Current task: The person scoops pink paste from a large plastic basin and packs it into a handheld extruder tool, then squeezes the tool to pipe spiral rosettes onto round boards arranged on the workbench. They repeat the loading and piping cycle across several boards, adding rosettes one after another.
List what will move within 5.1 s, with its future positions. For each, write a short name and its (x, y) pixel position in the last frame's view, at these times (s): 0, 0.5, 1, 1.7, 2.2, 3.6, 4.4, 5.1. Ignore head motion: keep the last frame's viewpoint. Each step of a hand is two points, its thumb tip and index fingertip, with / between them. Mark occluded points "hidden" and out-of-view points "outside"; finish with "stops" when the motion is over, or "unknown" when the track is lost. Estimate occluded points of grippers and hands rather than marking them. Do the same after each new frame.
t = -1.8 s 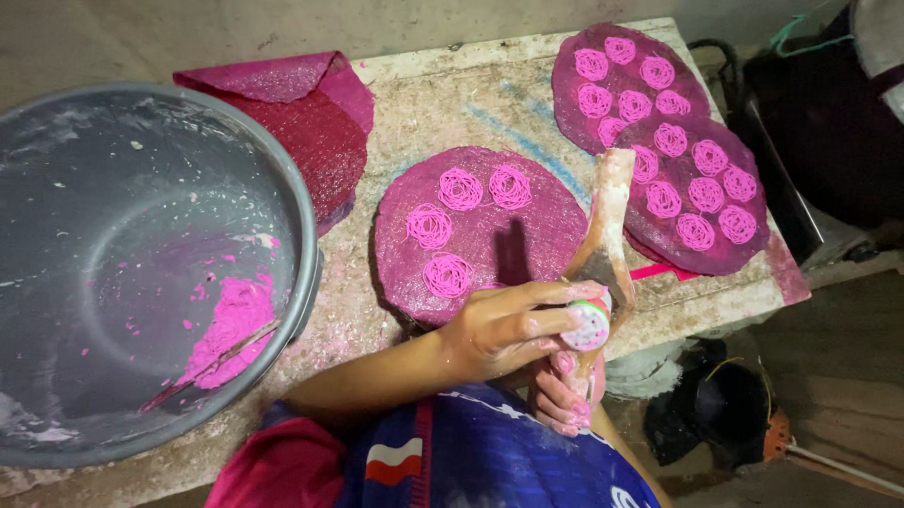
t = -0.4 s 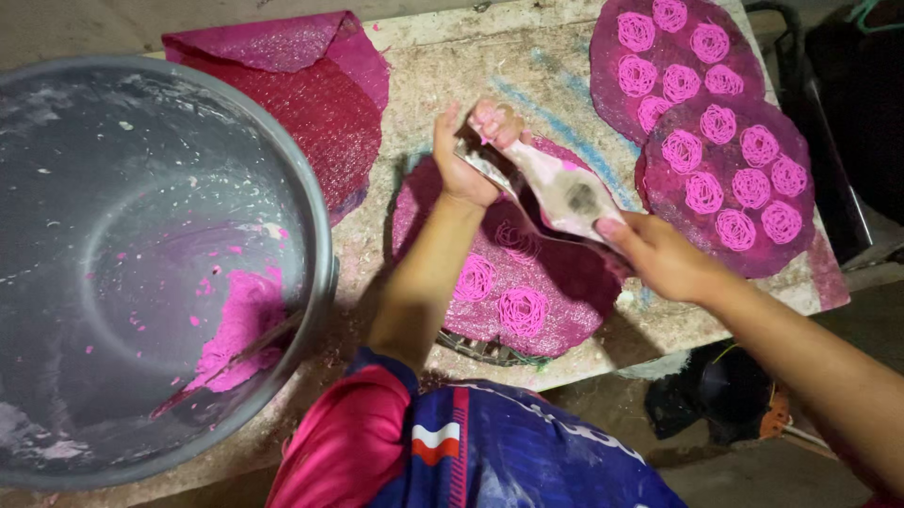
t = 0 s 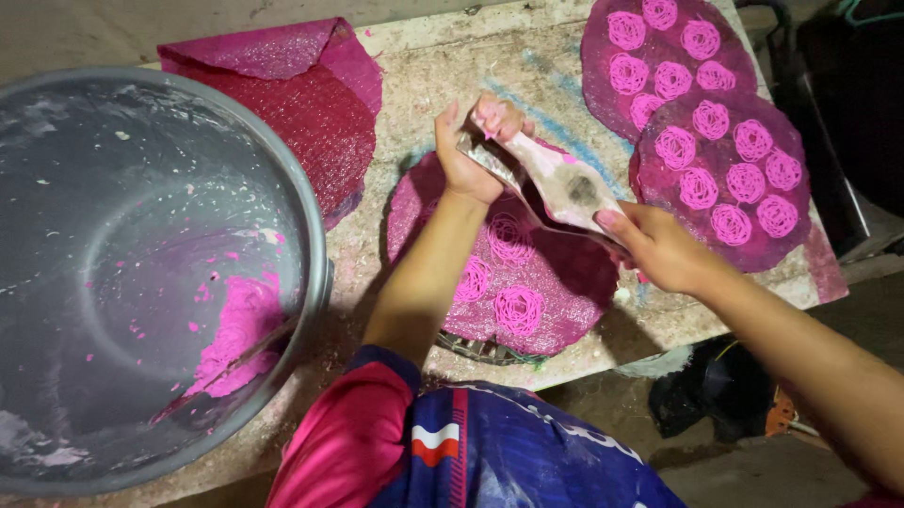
wooden extruder half with barrel and nozzle: (541, 214) (547, 195) (600, 259) (588, 251) (461, 454) (332, 334) (186, 393) (183, 386)
wooden extruder half with plunger: (568, 188) (581, 179) (639, 245) (633, 229) outside (425, 275) (169, 277) (168, 268)
misshapen pink paste rosette: hidden hidden hidden (556, 284) (556, 284) (556, 284) (558, 249) (556, 278)
left hand: (451, 100)/(481, 120) (461, 168)/(497, 185) (526, 118)/(544, 163) (623, 310)/(645, 264) (467, 460)/(508, 427) (350, 374)/(365, 366) (215, 395)/(243, 361) (214, 387)/(234, 367)
right hand: (608, 215)/(612, 246) (612, 213)/(608, 235) (678, 268)/(671, 320) (666, 312)/(694, 278) outside/(629, 505) (551, 359)/(531, 351) (572, 240)/(575, 231) (562, 279)/(569, 259)

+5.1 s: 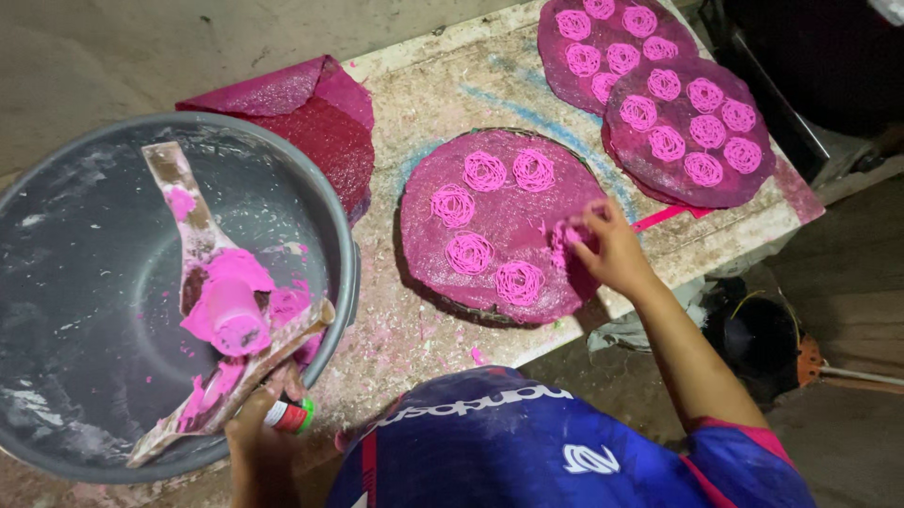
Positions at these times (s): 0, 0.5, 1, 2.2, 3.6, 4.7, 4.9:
wooden extruder half with barrel and nozzle: (243, 387) (238, 397) (245, 379) (117, 405) (209, 381) (199, 327) (185, 347)
wooden extruder half with plunger: (216, 279) (209, 286) (231, 268) (55, 319) (199, 271) (202, 242) (186, 257)
thin paste-covered spatula: hidden hidden hidden (356, 316) (351, 282) (203, 329) (217, 336)
left hand: (271, 383)/(286, 366) (268, 400)/(282, 368) (279, 380)/(288, 354) (146, 364)/(63, 351) (222, 357)/(166, 316) (216, 325)/(175, 271) (203, 323)/(150, 282)
right hand: (569, 242)/(572, 222) (569, 274)/(558, 236) (563, 255)/(567, 230) (361, 311)/(344, 307) (366, 278)/(363, 274) (223, 355)/(203, 341) (272, 330)/(241, 317)

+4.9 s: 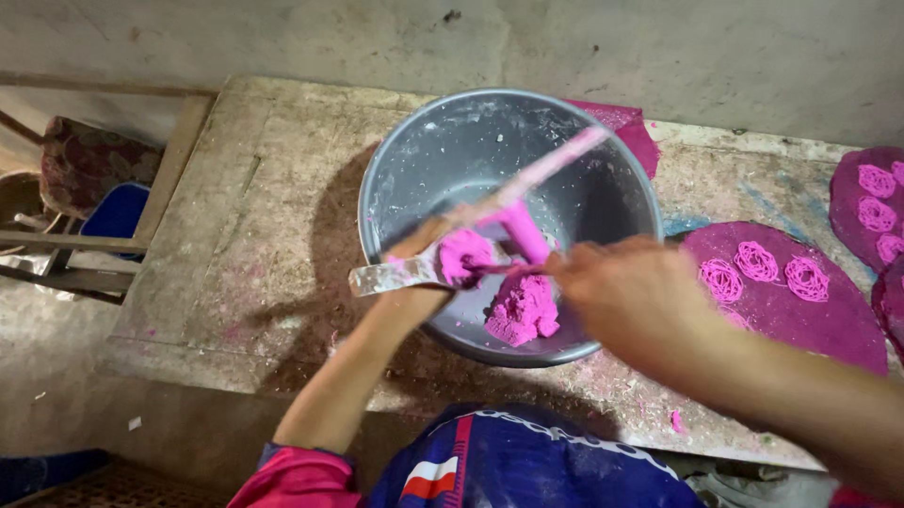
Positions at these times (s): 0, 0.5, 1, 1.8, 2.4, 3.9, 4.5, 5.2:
wooden extruder half with barrel and nozzle: (458, 261) (465, 254) (426, 197) (403, 215) (485, 207) (787, 354) (827, 336) (799, 311)
wooden extruder half with plunger: (506, 198) (511, 190) (437, 117) (489, 153) (515, 117) outside outside (841, 294)
thin paste-covered spatula: (516, 267) (498, 252) (472, 259) (557, 156) (514, 165) (545, 292) stops
left hand: (477, 251)/(473, 201) (474, 256)/(469, 209) (443, 194)/(429, 158) (416, 259)/(436, 232) (506, 238)/(506, 215) (803, 389)/(810, 350) (789, 233)/(821, 214) (744, 192)/(764, 198)
right hand: (596, 287)/(569, 264) (522, 275)/(500, 251) (521, 288)/(503, 255) (614, 189)/(592, 148) (537, 227)/(527, 213) outside/(855, 370) outside/(870, 395) (884, 349)/(841, 385)

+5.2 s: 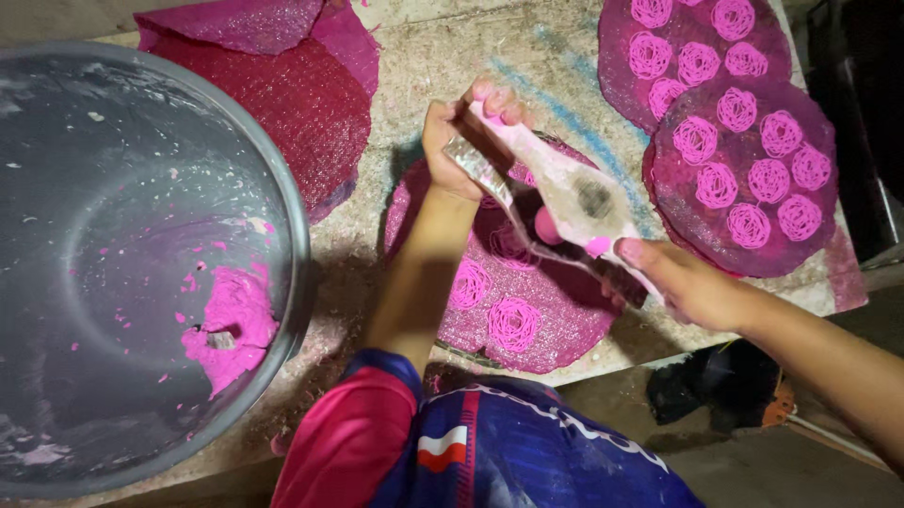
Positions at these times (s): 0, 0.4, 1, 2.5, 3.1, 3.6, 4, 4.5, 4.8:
wooden extruder half with barrel and nozzle: (548, 233) (558, 221) (572, 210) (606, 272) (619, 265) (597, 232) (596, 225) (612, 207) (615, 191)
wooden extruder half with plunger: (583, 200) (601, 191) (623, 203) (644, 263) (667, 259) (632, 216) (625, 205) (640, 192) (649, 188)
left hand: (453, 106)/(476, 107) (471, 96)/(498, 92) (479, 236)/(477, 188) (553, 153)/(582, 168) (558, 218)/(577, 199) (523, 100)/(551, 134) (521, 93)/(547, 123) (548, 103)/(597, 128) (573, 177)/(568, 177)
right hand: (633, 248)/(615, 285) (646, 238)/(626, 263) (664, 252)/(621, 258) (682, 305)/(665, 326) (703, 308)/(660, 326) (674, 252)/(651, 277) (664, 242)/(651, 279) (677, 229)/(675, 260) (684, 226)/(673, 234)

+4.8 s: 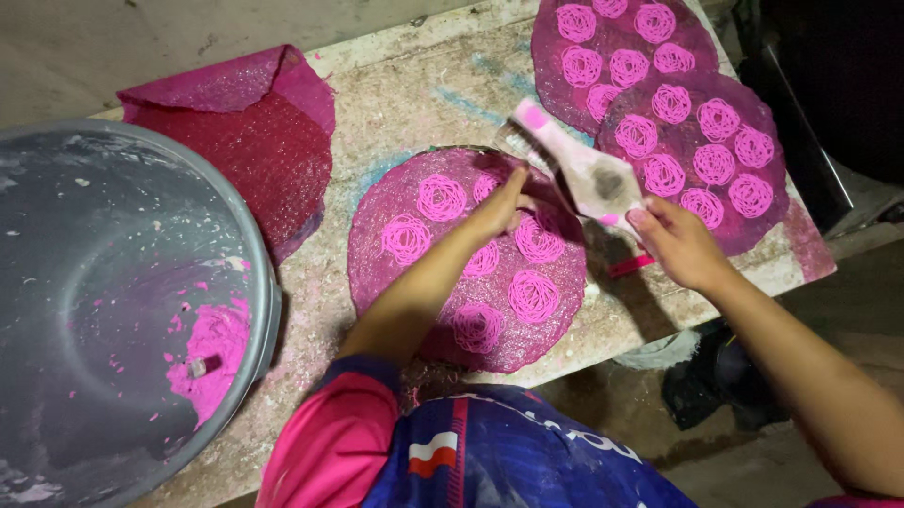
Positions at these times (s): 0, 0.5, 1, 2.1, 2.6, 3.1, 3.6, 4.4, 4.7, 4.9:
wooden extruder half with barrel and nozzle: (569, 190) (648, 219) (703, 275) (705, 286) (662, 286) (500, 298) (491, 294) (515, 257) (400, 354) outside
wooden extruder half with plunger: (600, 183) (684, 220) (739, 283) (745, 296) (700, 291) (530, 277) (517, 274) (539, 244) (433, 313) outside
round red mesh mat: (258, 162) (258, 162) (265, 151) (417, 171) (472, 260) stops
left hand: (531, 183)/(530, 185) (343, 226)/(324, 199) (308, 169)/(305, 170) (495, 230)/(498, 215) (542, 321)/(539, 274) (387, 196)/(424, 225) (383, 187)/(418, 219) (474, 228)/(487, 237) (417, 365)/(418, 331) outside
right hand: (637, 215)/(631, 224) (690, 268)/(646, 258) (731, 342)/(675, 308) (732, 353)/(677, 315) (703, 350)/(645, 331) (572, 305)/(576, 327) (554, 306)/(562, 306) (571, 284)/(583, 271) (487, 378)/(500, 333) outside/(343, 432)

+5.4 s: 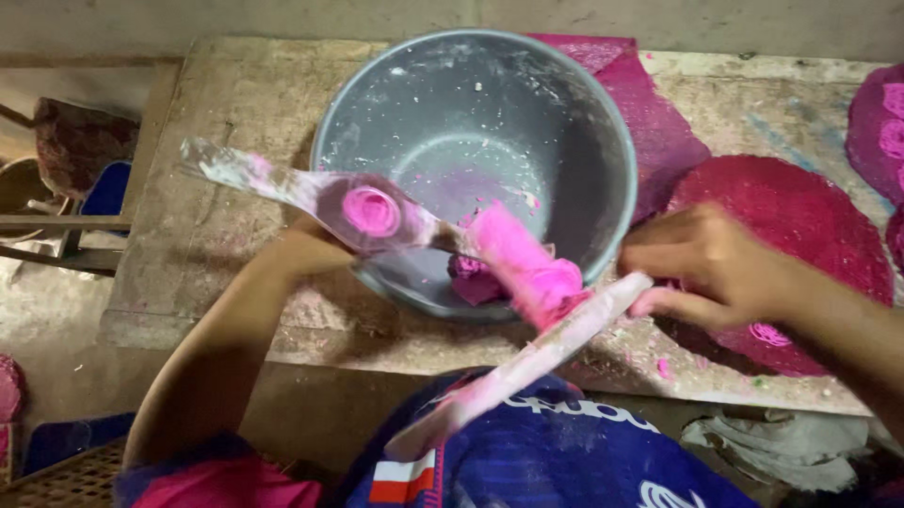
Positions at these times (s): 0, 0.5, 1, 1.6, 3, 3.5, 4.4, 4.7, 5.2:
wooden extruder half with barrel and nozzle: (370, 212) (411, 239) (398, 223) (428, 234) (400, 175) (410, 165) (408, 201) (442, 209) (398, 185)
wooden extruder half with plunger: (551, 343) (477, 172) (428, 138) (472, 159) (424, 104) (403, 65) (465, 150) (500, 163) (438, 93)
thin paste-covered spatula: hidden hidden (518, 260) (532, 231) (492, 160) (474, 155) (466, 196) (442, 182) (407, 160)
left hand: (383, 242)/(406, 231) (434, 276)/(437, 263) (443, 221)/(424, 201) (450, 235)/(421, 158) (428, 183)/(418, 151) (417, 155)/(398, 116) (434, 219)/(428, 173) (462, 232)/(463, 184) (426, 182)/(403, 132)
right hand: (628, 311)/(633, 291) (512, 241)/(510, 203) (558, 286)/(555, 288) (602, 241)/(584, 221) (558, 203)/(551, 181) (508, 202)/(497, 181) (548, 220)/(539, 195) (495, 224)/(494, 209) (477, 220)/(450, 168)

